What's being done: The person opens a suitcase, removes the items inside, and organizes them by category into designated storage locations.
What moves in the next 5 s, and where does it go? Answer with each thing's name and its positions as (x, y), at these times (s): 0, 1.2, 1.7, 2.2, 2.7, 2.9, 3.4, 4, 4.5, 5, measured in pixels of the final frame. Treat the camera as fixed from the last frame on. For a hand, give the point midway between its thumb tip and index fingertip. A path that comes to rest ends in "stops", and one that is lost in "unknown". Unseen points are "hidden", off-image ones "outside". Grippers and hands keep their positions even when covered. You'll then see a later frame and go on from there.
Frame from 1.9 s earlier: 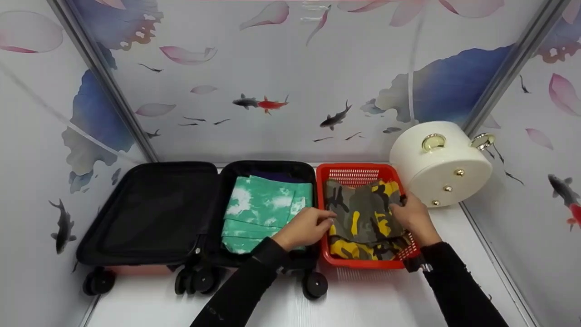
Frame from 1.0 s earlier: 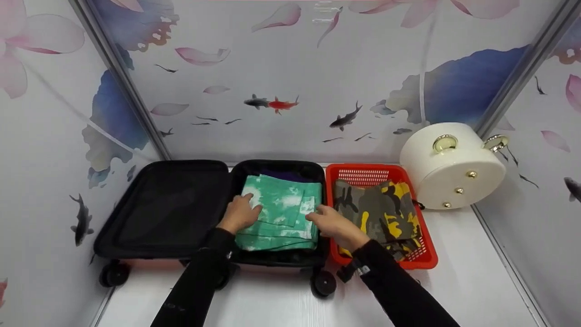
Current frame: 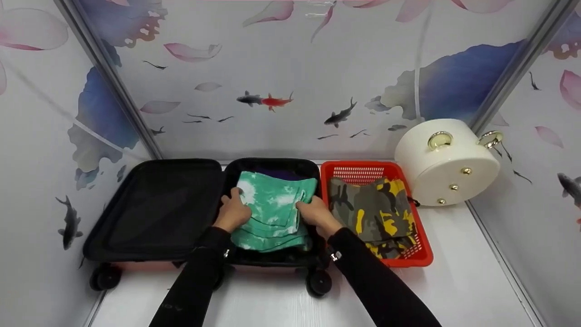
green tie-dye folded garment: (273, 211) (325, 185) (364, 196) (365, 204) (361, 206) (368, 203) stops
purple folded garment: (277, 174) (277, 174) (277, 174) (277, 174) (277, 174) (277, 174) (277, 174) (270, 210) stops
left hand: (248, 199) (312, 180) (349, 196) (346, 205) (328, 205) (306, 198) (260, 188) (252, 198) (253, 203) (256, 196)
right hand: (307, 201) (352, 170) (391, 180) (399, 195) (389, 204) (376, 200) (316, 194) (296, 206) (295, 211) (289, 208)

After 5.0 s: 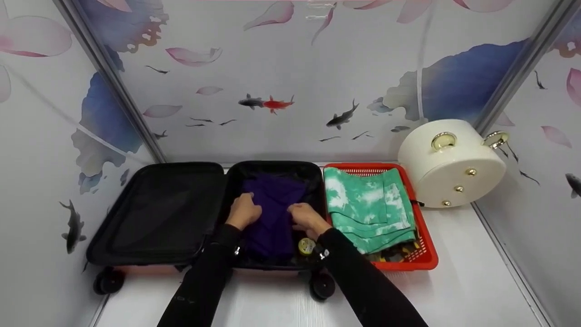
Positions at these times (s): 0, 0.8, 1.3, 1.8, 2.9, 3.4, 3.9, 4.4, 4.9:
purple folded garment: (273, 213) (304, 191) (350, 188) (370, 201) (357, 173) stops
red plastic basket: (379, 218) (379, 218) (379, 218) (379, 218) (378, 217) (377, 216) (373, 202) (369, 184) (368, 181)
left hand: (259, 199) (288, 175) (325, 181) (342, 197) (304, 250) (295, 258) stops
right hand: (292, 211) (330, 180) (379, 178) (399, 191) (365, 250) (367, 254) (364, 236) (360, 214) (360, 210)

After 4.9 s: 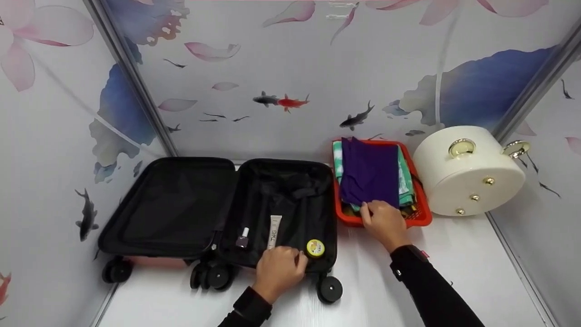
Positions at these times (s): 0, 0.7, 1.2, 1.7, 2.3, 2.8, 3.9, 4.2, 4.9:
cream cosmetic organizer with gold handles: (468, 171) (468, 171) (463, 172) (461, 172) (469, 187) (478, 204) (484, 257) (481, 263) (462, 269)
right hand: (371, 214) (402, 179) (468, 141) (464, 145) (470, 162) (478, 181) (477, 206) (467, 202) (446, 206)

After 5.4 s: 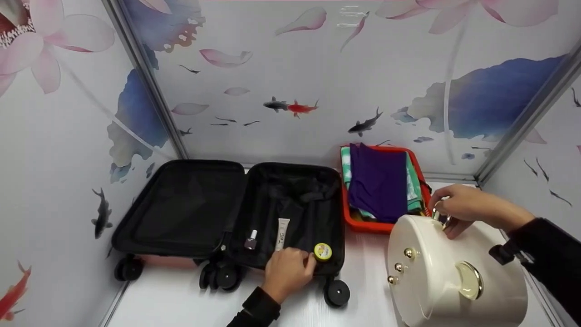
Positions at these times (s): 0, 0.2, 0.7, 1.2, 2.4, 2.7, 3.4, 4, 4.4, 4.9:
small cream drawer with gold knob: (410, 253) (410, 253) (410, 253) (416, 254) (405, 264) (404, 265) (403, 266) (420, 287) stops
left hand: (313, 260) (314, 259) (365, 257) (414, 259) (385, 256) (383, 254) (382, 255) (345, 249) (339, 249) (331, 243)

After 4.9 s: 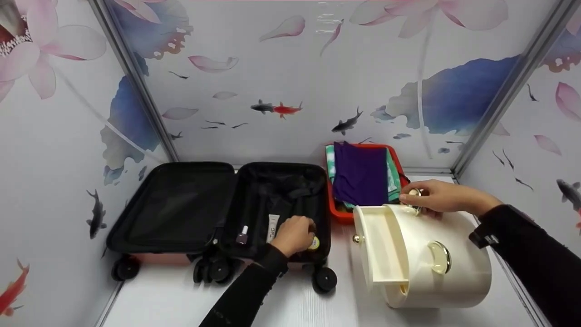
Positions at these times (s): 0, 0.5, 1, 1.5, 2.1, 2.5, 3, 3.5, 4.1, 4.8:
small cream drawer with gold knob: (379, 245) (379, 245) (379, 245) (379, 245) (379, 245) (379, 245) (379, 245) (383, 246) (395, 241) (390, 239)
small round yellow tin: (314, 243) (311, 244) (312, 242) (341, 198) (391, 239) (388, 242) (386, 245) (386, 245) hidden hidden
left hand: (317, 233) (316, 241) (317, 241) (347, 204) (386, 244) (384, 249) (382, 225) (371, 240) (394, 241) (386, 256)

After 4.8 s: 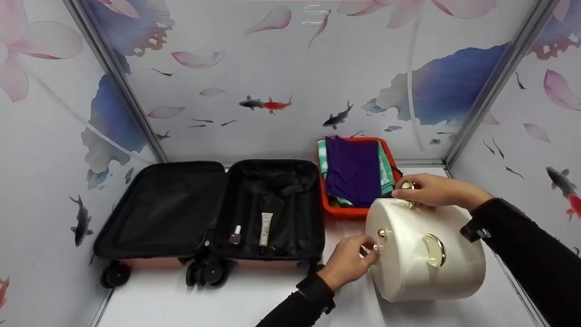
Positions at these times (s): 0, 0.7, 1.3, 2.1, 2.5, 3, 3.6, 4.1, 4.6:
wide cream drawer with gold knob: (379, 249) (375, 251) (364, 252) stops
beige cosmetic tube with black cap: (265, 231) (265, 231) (265, 231) (265, 234) (268, 230) (312, 195) (366, 238) (362, 248) (359, 256)
left hand: (381, 250) (364, 249) (345, 251) (277, 218) (275, 224) (318, 195) (368, 238) (369, 243) (368, 230)

